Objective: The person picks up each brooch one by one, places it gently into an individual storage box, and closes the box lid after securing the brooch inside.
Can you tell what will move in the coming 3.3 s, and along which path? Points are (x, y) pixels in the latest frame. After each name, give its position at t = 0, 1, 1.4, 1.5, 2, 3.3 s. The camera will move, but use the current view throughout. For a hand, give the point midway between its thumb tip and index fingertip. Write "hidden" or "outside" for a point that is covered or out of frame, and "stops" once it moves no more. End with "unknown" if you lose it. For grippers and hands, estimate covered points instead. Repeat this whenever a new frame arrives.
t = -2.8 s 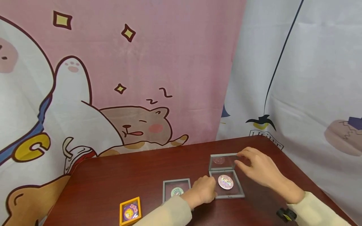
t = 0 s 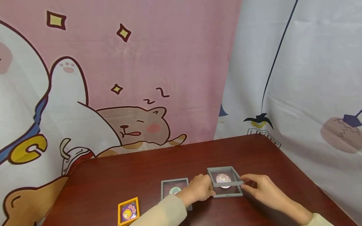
right hand: (244, 184) (244, 190) (244, 190) (244, 190) (246, 194) unknown

